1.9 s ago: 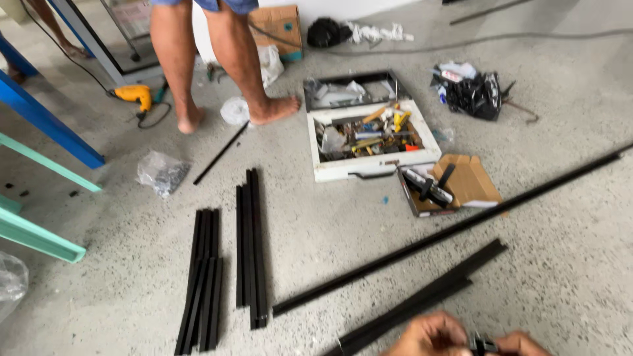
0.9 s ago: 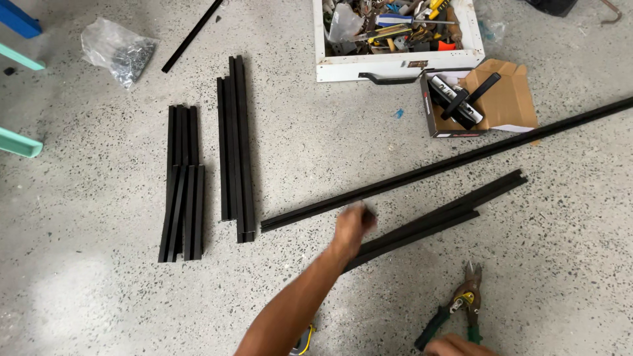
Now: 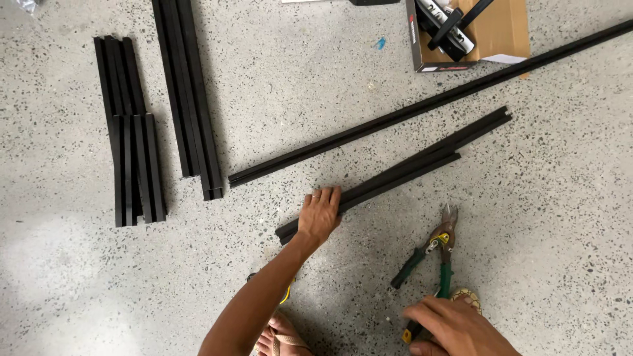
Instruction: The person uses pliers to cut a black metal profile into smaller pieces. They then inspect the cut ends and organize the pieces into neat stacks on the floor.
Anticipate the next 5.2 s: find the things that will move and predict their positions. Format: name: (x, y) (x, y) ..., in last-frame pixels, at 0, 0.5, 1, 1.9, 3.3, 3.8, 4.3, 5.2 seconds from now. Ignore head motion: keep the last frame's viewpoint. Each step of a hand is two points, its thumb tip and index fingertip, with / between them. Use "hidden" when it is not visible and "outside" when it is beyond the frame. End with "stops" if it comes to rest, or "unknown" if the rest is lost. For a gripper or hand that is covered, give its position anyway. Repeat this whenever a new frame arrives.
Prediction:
green-handled tin snips: (438, 243) (438, 243) (438, 243) (418, 246) (336, 250) (328, 230) (335, 225) (341, 243)
yellow and black screwdriver: (411, 331) (411, 331) (411, 331) (411, 331) (363, 192) hidden hidden hidden
pair of long black profiles: (391, 178) (393, 153) (389, 145) stops
left hand: (340, 220)/(336, 187) (331, 192)/(328, 164) (311, 253)/(306, 222) (380, 287)/(368, 252) (330, 280)/(335, 259) (332, 272)/(336, 243) (346, 276)/(337, 223) (343, 295)/(346, 249)
right hand: (409, 342)/(406, 314) (439, 321)/(423, 301) (432, 302)/(431, 279) (403, 247)/(419, 241) (366, 173)/(377, 157) (344, 271)/(349, 244) (338, 231)/(353, 206) (351, 247)/(354, 219)

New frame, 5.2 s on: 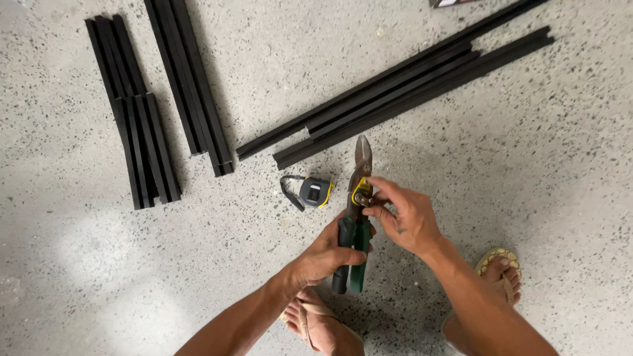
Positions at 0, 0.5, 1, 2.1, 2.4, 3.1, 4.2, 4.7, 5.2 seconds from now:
green-handled tin snips: (358, 206) (362, 208) (337, 182) (349, 185) (348, 187) (347, 192) (368, 198) stops
gray and yellow tape measure: (315, 192) (315, 192) (315, 192) (315, 192) (315, 192) (315, 192) (285, 206) (284, 213) (284, 213)
bundle of medium black profiles: (190, 79) (190, 79) (190, 79) (190, 79) (190, 79) (190, 79) (190, 79) (174, 63) (166, 47)
left hand: (362, 258)/(363, 211) (367, 262)/(370, 219) (357, 219)/(356, 198) (359, 190)/(327, 147) (358, 192)/(323, 150) (358, 197)/(321, 162) (287, 221)/(271, 192) (211, 142)/(174, 134) (221, 131)/(156, 116)
right hand: (367, 208)/(369, 176) (373, 214)/(374, 187) (366, 226)/(365, 195) (351, 241)/(372, 194) (351, 240)/(372, 194) (352, 235)/(371, 191) (375, 226)/(389, 196) (370, 226)/(385, 193) (365, 223)/(382, 184)

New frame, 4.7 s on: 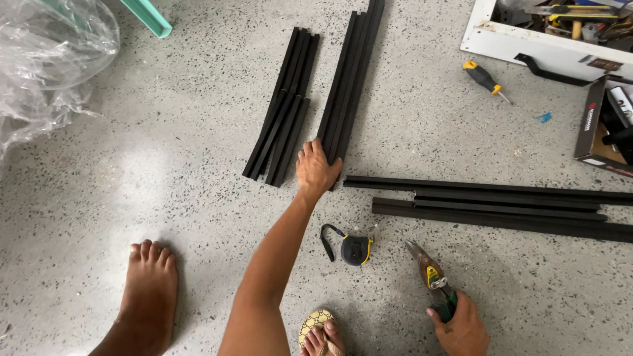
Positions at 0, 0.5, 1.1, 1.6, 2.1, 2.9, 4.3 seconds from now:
bundle of short black profiles: (283, 105) (283, 105) (283, 105) (283, 105) (283, 105) (286, 104) (292, 124)
bundle of medium black profiles: (349, 91) (351, 77) (347, 88) (349, 86) (349, 86) (340, 111) (340, 111)
left hand: (341, 162)/(317, 140) (352, 157)/(314, 120) (343, 163)/(309, 129) (350, 145)/(316, 111) (348, 144)/(319, 113) (306, 141)/(263, 117) (297, 176)/(260, 159)
right hand: (428, 310)/(458, 289) (424, 304)/(457, 278) (426, 307)/(458, 280) (425, 302)/(456, 275) (424, 299)/(457, 274) (422, 295)/(457, 277) (424, 304)/(457, 280)

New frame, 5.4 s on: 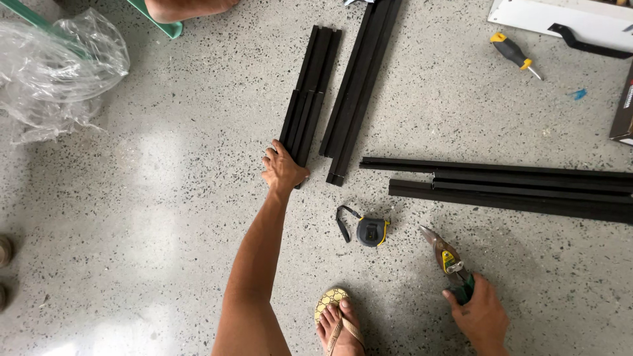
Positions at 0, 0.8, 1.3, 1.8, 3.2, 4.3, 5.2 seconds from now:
green-handled tin snips: (453, 267) (453, 266) (454, 266) (453, 267) (453, 267) (434, 244) (440, 246)
left hand: (310, 177)/(271, 138) (310, 173)/(272, 138) (308, 180)/(278, 137) (277, 190)/(298, 153) (281, 197)/(281, 141) (315, 146)/(273, 115) (350, 148)/(315, 111)
right hand: (445, 294)/(476, 273) (446, 293)/(477, 275) (446, 294)/(476, 275) (445, 294)/(476, 275) (445, 294)/(476, 276) (435, 271)/(449, 232) (524, 247)/(515, 203)

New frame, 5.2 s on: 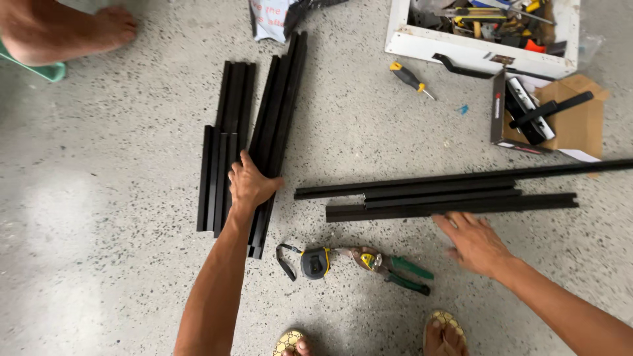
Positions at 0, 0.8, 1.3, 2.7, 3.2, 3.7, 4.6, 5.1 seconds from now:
gray and yellow tape measure: (315, 262) (315, 262) (315, 262) (315, 262) (315, 262) (315, 262) (318, 278) (299, 288)
bundle of short black profiles: (226, 146) (226, 146) (226, 146) (242, 144) (329, 156) (367, 159) (383, 167) (382, 168)
bundle of medium black profiles: (273, 136) (301, 142) (316, 151) (331, 158) stops
pair of long black profiles: (447, 205) (474, 196) (522, 187) (544, 190) stops
extra-long black profile: (470, 179) (482, 182) (503, 176) (515, 183) stops
left hand: (280, 184)/(239, 151) (303, 201)/(266, 164) (302, 219)/(277, 174) (252, 197)/(208, 165) (306, 215)/(283, 172) (343, 218)/(323, 173) (316, 299)/(308, 262) (335, 246)/(320, 227)
right hand: (448, 252)/(434, 214) (440, 212)/(434, 181) (530, 199)/(529, 156) (461, 199)/(460, 160) (444, 199)/(441, 158) (462, 203)/(459, 165) (413, 266)/(402, 241) (412, 172)/(397, 144)

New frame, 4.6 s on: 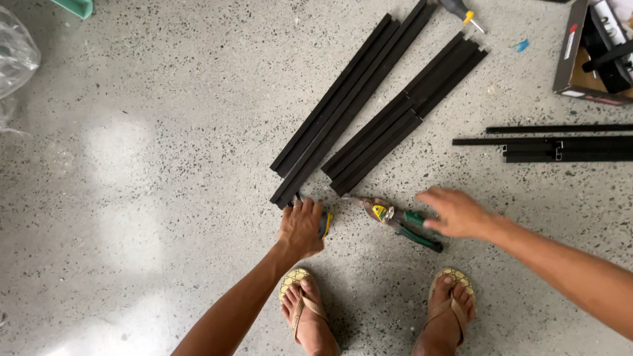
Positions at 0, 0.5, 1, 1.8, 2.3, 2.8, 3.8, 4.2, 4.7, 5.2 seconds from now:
gray and yellow tape measure: (322, 223) (302, 231) stops
left hand: (320, 243)/(316, 208) (343, 195)/(332, 175) (341, 199)/(330, 179) (341, 200)/(331, 182) (342, 196)/(333, 184) (339, 193)/(330, 183) (336, 192)/(326, 181) (297, 208)/(278, 178) (289, 200)/(268, 177) (304, 174)/(274, 143)
right hand: (425, 222)/(417, 195) (437, 120)/(424, 85) (427, 118)/(411, 97) (420, 121)/(414, 97) (416, 120)/(413, 95) (416, 119)/(413, 97) (416, 120)/(417, 89) (441, 125)/(442, 92) (457, 136)/(455, 101) (477, 146)/(475, 111)

